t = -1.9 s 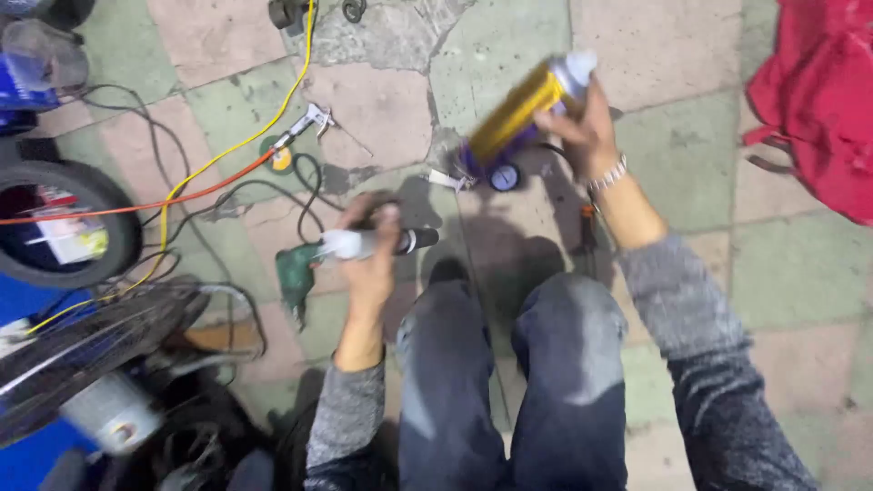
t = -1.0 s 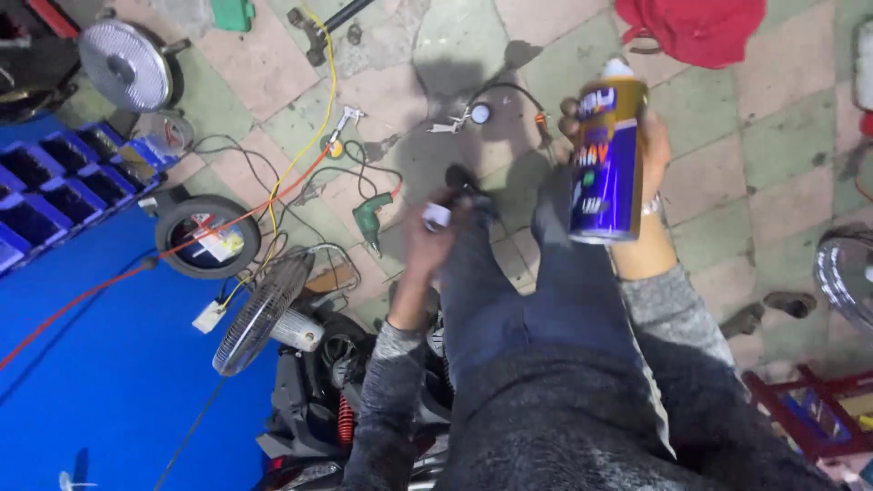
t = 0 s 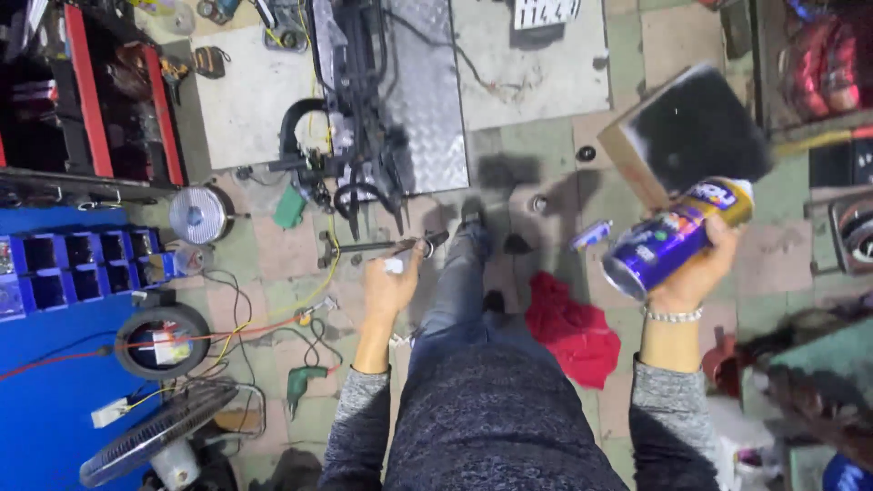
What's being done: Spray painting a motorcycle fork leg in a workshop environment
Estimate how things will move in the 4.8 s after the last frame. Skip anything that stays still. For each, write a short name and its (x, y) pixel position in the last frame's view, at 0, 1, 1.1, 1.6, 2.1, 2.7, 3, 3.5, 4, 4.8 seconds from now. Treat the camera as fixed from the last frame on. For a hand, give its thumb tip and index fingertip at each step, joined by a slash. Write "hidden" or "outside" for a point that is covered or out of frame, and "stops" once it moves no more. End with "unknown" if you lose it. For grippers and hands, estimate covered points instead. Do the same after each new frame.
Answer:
gold and blue spray paint can: (678, 239) outside outside outside outside outside outside outside outside outside
motorcycle fork leg with white-wrapped tube: (416, 252) outside outside outside outside outside outside outside outside outside
left hand: (420, 242)/(417, 242) outside outside outside outside outside outside outside outside outside
right hand: (674, 227)/(687, 203) outside outside outside outside outside outside outside outside outside

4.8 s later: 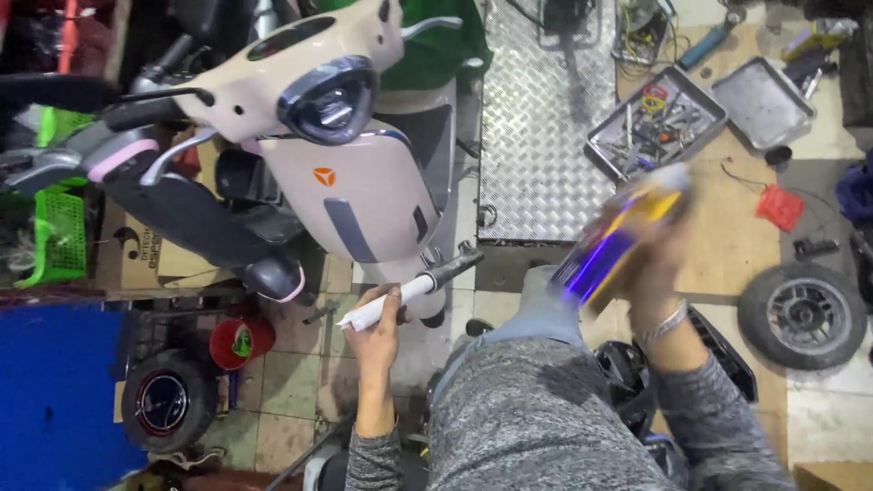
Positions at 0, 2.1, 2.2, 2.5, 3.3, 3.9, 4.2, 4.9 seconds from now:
gold and blue spray paint can: (617, 243) (486, 212) (449, 281) (428, 347) (202, 263) outside outside outside
motorcycle fork leg with white-wrapped tube: (420, 285) (323, 314) (313, 328) (251, 400) (117, 485) outside outside outside
left hand: (401, 292)/(397, 288) (259, 381)/(269, 370) (239, 403)/(259, 379) (229, 451)/(229, 454) outside outside outside outside
right hand: (617, 229)/(622, 195) (480, 216)/(492, 164) (444, 296)/(437, 209) (434, 374)/(398, 295) (200, 269)/(184, 233) outside outside outside

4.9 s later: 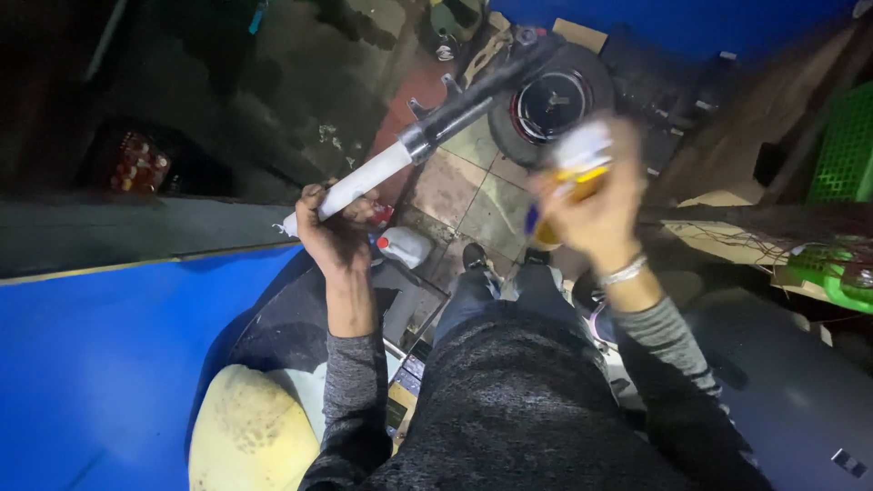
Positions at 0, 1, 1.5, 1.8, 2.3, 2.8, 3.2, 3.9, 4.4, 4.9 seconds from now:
gold and blue spray paint can: (570, 184) (595, 138) (661, 107) (590, 160) (599, 116) (608, 117) (622, 108) (533, 182) (536, 185) (586, 153)
motorcycle fork leg with white-wrapped tube: (413, 143) (435, 106) (439, 109) (427, 87) (425, 89) (432, 94) (433, 96) (445, 105) (450, 101) (447, 115)
left hand: (319, 191)/(324, 187) (334, 155)/(368, 160) (345, 157)/(350, 154) (345, 149)/(344, 141) (342, 146)/(349, 140) (343, 149)/(353, 138) (342, 156)/(346, 146) (356, 155)/(358, 143) stops
right hand: (537, 187)/(594, 134) (560, 142)/(608, 89) (634, 80)/(735, 27) (559, 157)/(621, 96) (566, 111)/(629, 57) (569, 107)/(639, 49) (582, 96)/(656, 38) (518, 183)/(541, 122) (518, 187)/(542, 127) (558, 152)/(601, 97)

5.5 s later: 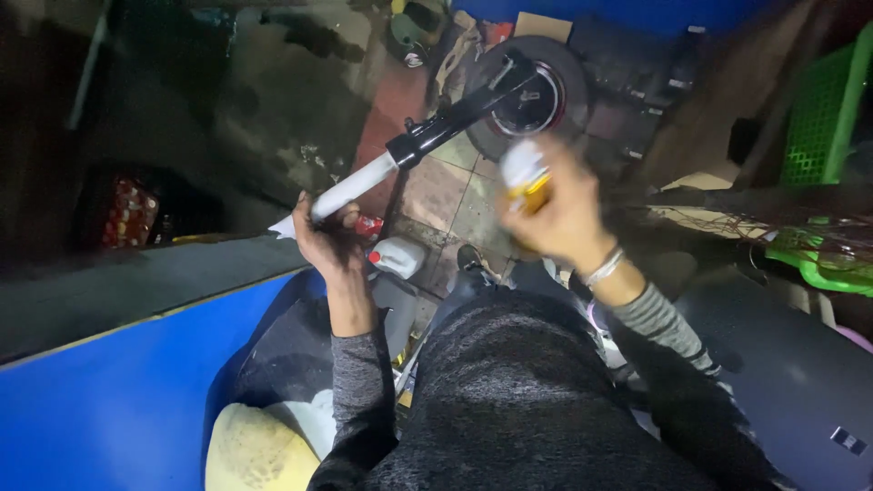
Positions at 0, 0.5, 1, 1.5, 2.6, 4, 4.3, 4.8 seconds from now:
gold and blue spray paint can: (528, 191) (550, 171) (542, 175) (486, 241) (494, 197) (455, 230) (554, 126) (539, 155)
motorcycle fork leg with white-wrapped tube: (402, 151) (412, 143) (408, 143) (407, 133) (398, 126) (396, 129) (398, 132) (393, 137)
left hand: (306, 197)/(312, 194) (325, 196)/(331, 195) (314, 194)/(328, 199) (310, 189)/(328, 190) (328, 187)/(329, 182) (317, 206)/(322, 192) (318, 208)/(324, 190) (324, 200)/(322, 187)
right hand: (496, 195)/(534, 142) (521, 172)/(565, 116) (513, 163)/(568, 108) (459, 254)/(469, 202) (467, 206)/(490, 150) (443, 236)/(448, 182) (521, 109)/(573, 46) (505, 141)/(558, 73)

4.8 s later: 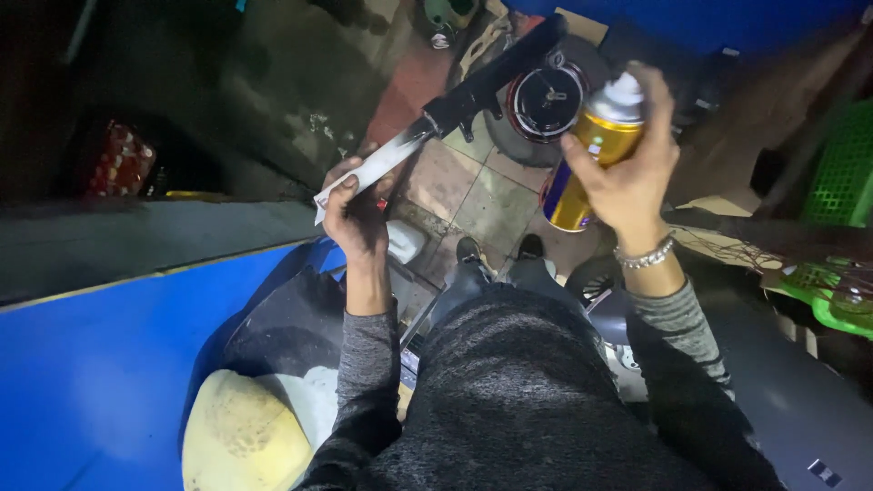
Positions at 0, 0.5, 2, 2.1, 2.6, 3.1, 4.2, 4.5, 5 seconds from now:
gold and blue spray paint can: (593, 155) (564, 205) (553, 175) (503, 226) (486, 233) (622, 176) (504, 227) (609, 171) (552, 214)
motorcycle fork leg with white-wrapped tube: (436, 117) (403, 147) (403, 157) (406, 152) (416, 156) (412, 155) (426, 159) stops
left hand: (357, 174)/(355, 160) (389, 134)/(383, 137) (326, 188)/(341, 206) (327, 186)/(349, 192) (330, 198)/(340, 201) (324, 200)/(336, 193) (359, 166)/(378, 175) (355, 177)/(371, 188) (357, 171)/(377, 177)
right hand: (558, 137)/(632, 73) (537, 192)/(590, 132) (522, 180)/(559, 137) (486, 223)/(504, 179) (468, 243)/(479, 189) (600, 154)/(675, 103) (479, 235)/(507, 185) (582, 154)/(642, 113) (515, 210)/(564, 157)

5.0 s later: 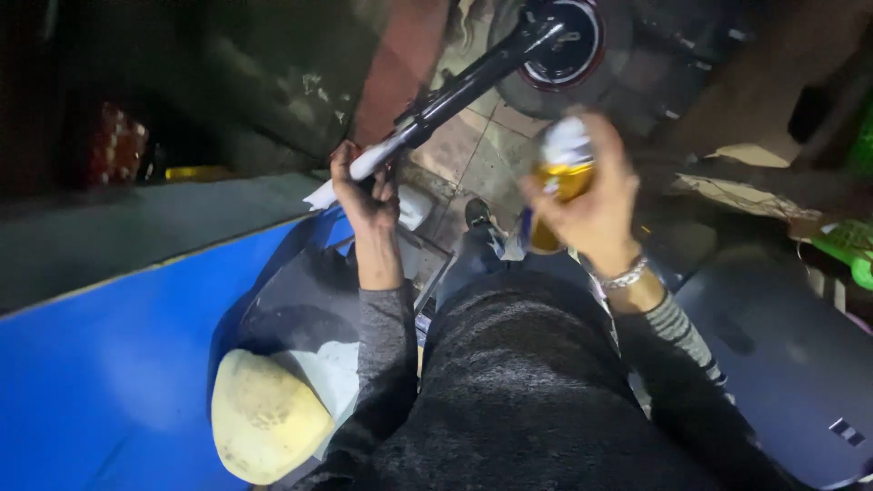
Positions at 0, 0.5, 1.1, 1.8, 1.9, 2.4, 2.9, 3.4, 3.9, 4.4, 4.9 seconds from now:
gold and blue spray paint can: (558, 184) (532, 168) (562, 161) (526, 184) (520, 187) (484, 225) (482, 248) (500, 247) (536, 194) (514, 223) (524, 206)
motorcycle fork leg with white-wrapped tube: (417, 125) (431, 120) (429, 113) (416, 116) (411, 118) (392, 133) (385, 139) (388, 149) (384, 157) (361, 150) (362, 149)
left hand: (345, 143)/(367, 148) (357, 138)/(383, 140) (360, 146)/(371, 139) (358, 143)/(367, 150) (362, 138)/(372, 145) (380, 124)/(382, 135) (368, 135)/(371, 144) (358, 148)/(357, 164) (345, 153)/(352, 169) (294, 171)/(285, 170) (283, 185)/(271, 178)
right hand: (517, 180)/(571, 118) (497, 167)/(546, 107) (534, 142)/(597, 86) (500, 168)/(544, 107) (493, 173)/(535, 111) (459, 229)/(463, 174) (461, 249)/(459, 194) (480, 248)/(488, 193) (507, 191)/(544, 136) (483, 229)/(510, 163) (496, 201)/(536, 144)

